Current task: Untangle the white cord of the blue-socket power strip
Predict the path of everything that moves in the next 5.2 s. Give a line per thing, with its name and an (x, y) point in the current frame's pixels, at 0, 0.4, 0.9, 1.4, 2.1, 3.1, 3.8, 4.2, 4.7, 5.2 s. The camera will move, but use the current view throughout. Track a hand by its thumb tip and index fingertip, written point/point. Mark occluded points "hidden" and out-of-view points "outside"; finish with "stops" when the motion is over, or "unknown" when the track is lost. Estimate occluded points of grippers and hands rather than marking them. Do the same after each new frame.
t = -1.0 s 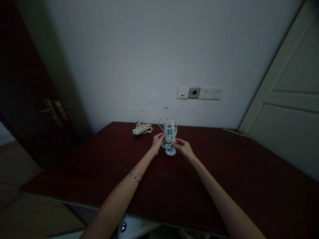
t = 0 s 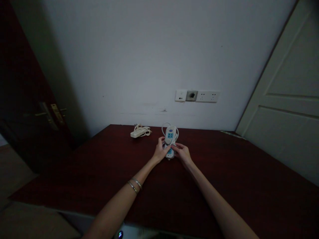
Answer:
white power strip with blue sockets and white cord: (170, 141) (167, 140) (167, 141) (169, 143) (169, 145) (169, 143) (164, 145) (165, 145) (165, 139) (163, 125)
left hand: (170, 146)/(166, 139) (169, 143)/(161, 135) (169, 143)/(164, 134) (169, 145)/(167, 137) (167, 145)/(169, 141) (164, 140)/(164, 137) (159, 133)/(163, 137) (162, 136)/(163, 139) (161, 130)/(163, 133) (158, 118)/(162, 120)
right hand: (171, 146)/(172, 144) (172, 142)/(173, 139) (171, 142)/(172, 142) (171, 143)/(171, 143) (171, 145)/(172, 145) (174, 144)/(173, 145) (170, 145)/(169, 146) (170, 145)/(170, 144) (174, 134)/(173, 137) (180, 117)/(179, 122)

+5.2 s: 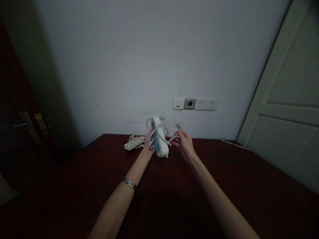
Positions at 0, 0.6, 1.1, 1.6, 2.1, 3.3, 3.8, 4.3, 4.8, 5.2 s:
white power strip with blue sockets and white cord: (160, 137) (159, 137) (162, 138) (162, 138) (165, 137) (180, 140) (170, 134) (166, 133) (171, 135) (167, 134)
right hand: (179, 129)/(177, 134) (173, 133)/(172, 135) (174, 135)/(174, 137) (173, 133)/(173, 137) (172, 134)/(171, 136) (188, 132)/(187, 134) (187, 128)/(183, 130) (174, 136)/(175, 136) (181, 134)/(180, 134) (180, 133)/(178, 134)

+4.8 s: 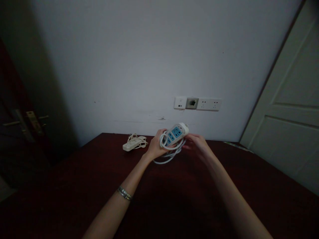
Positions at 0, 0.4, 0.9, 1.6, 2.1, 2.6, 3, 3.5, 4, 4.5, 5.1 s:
white power strip with blue sockets and white cord: (172, 137) (168, 135) (173, 137) (170, 138) (168, 137) (168, 139) (168, 138) (167, 136) (164, 140) (170, 149) (139, 130)
left hand: (174, 147)/(169, 132) (173, 143)/(166, 130) (176, 147)/(169, 132) (171, 145)/(165, 132) (169, 144)/(163, 136) (167, 144)/(162, 134) (167, 145)/(162, 135) (165, 142)/(160, 133) (165, 146)/(158, 138) (166, 159)/(168, 148) (146, 128)/(144, 131)
right hand: (184, 137)/(182, 137) (182, 135)/(180, 136) (181, 135)/(182, 140) (175, 144)/(177, 136) (175, 144)/(181, 139) (174, 148)/(179, 145) (174, 153)/(176, 147) (176, 151)/(174, 145) (177, 143)/(174, 136) (199, 127)/(200, 124) (238, 132)/(241, 125)

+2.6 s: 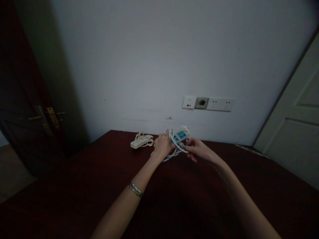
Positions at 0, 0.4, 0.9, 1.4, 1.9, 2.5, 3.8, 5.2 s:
white power strip with blue sockets and white cord: (176, 139) (177, 138) (176, 135) (172, 139) (178, 149) (148, 129) (163, 156) (162, 161)
left hand: (176, 143)/(170, 133) (175, 144)/(170, 134) (173, 142)/(168, 132) (172, 146)/(166, 137) (174, 159)/(176, 148) (154, 127)/(152, 129) (169, 158)/(162, 148) (181, 158)/(185, 144)
right hand: (183, 148)/(188, 145) (183, 153)/(185, 147) (185, 151)/(182, 145) (186, 143)/(183, 136) (211, 127)/(212, 124) (255, 135)/(259, 127) (235, 124)/(240, 114) (228, 123)/(233, 117)

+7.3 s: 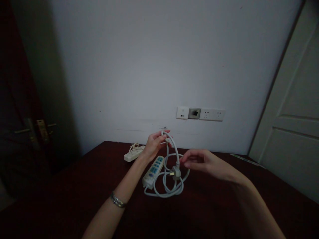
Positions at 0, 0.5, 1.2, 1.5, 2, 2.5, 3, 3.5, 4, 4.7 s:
left hand: (167, 136)/(170, 132) (165, 135)/(166, 131) (171, 152)/(171, 143) (174, 156)/(175, 144) (171, 156)/(171, 145) (172, 157)/(172, 148) (174, 161)/(176, 150) (176, 162)/(178, 150) (185, 173)/(188, 160) (177, 156)/(177, 146)
right hand: (186, 165)/(181, 163) (176, 163)/(172, 162) (205, 158)/(200, 158) (209, 164)/(206, 166) (206, 163)/(205, 169) (190, 163)/(188, 175) (192, 163)/(193, 173) (193, 164)/(193, 173) (188, 163)/(190, 174) (192, 164)/(184, 162)

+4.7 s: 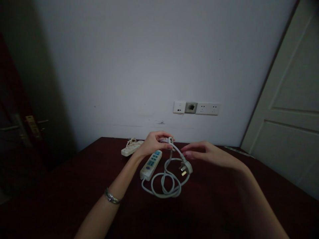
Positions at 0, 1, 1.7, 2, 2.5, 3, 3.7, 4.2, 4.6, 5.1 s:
left hand: (173, 148)/(173, 140) (169, 147)/(172, 138) (174, 146)/(175, 139) (174, 145)/(174, 138) (171, 150)/(176, 137) (171, 150)/(173, 138) (172, 144)/(164, 143) (171, 142)/(164, 143) (168, 140)/(164, 147) (167, 144)/(162, 151)
right hand: (187, 155)/(180, 154) (192, 141)/(190, 139) (176, 144)/(173, 139) (177, 144)/(173, 137) (178, 142)/(176, 139) (178, 144)/(175, 141) (176, 143)/(175, 137) (172, 147)/(175, 149) (175, 147)/(175, 149) (174, 147)/(177, 151)

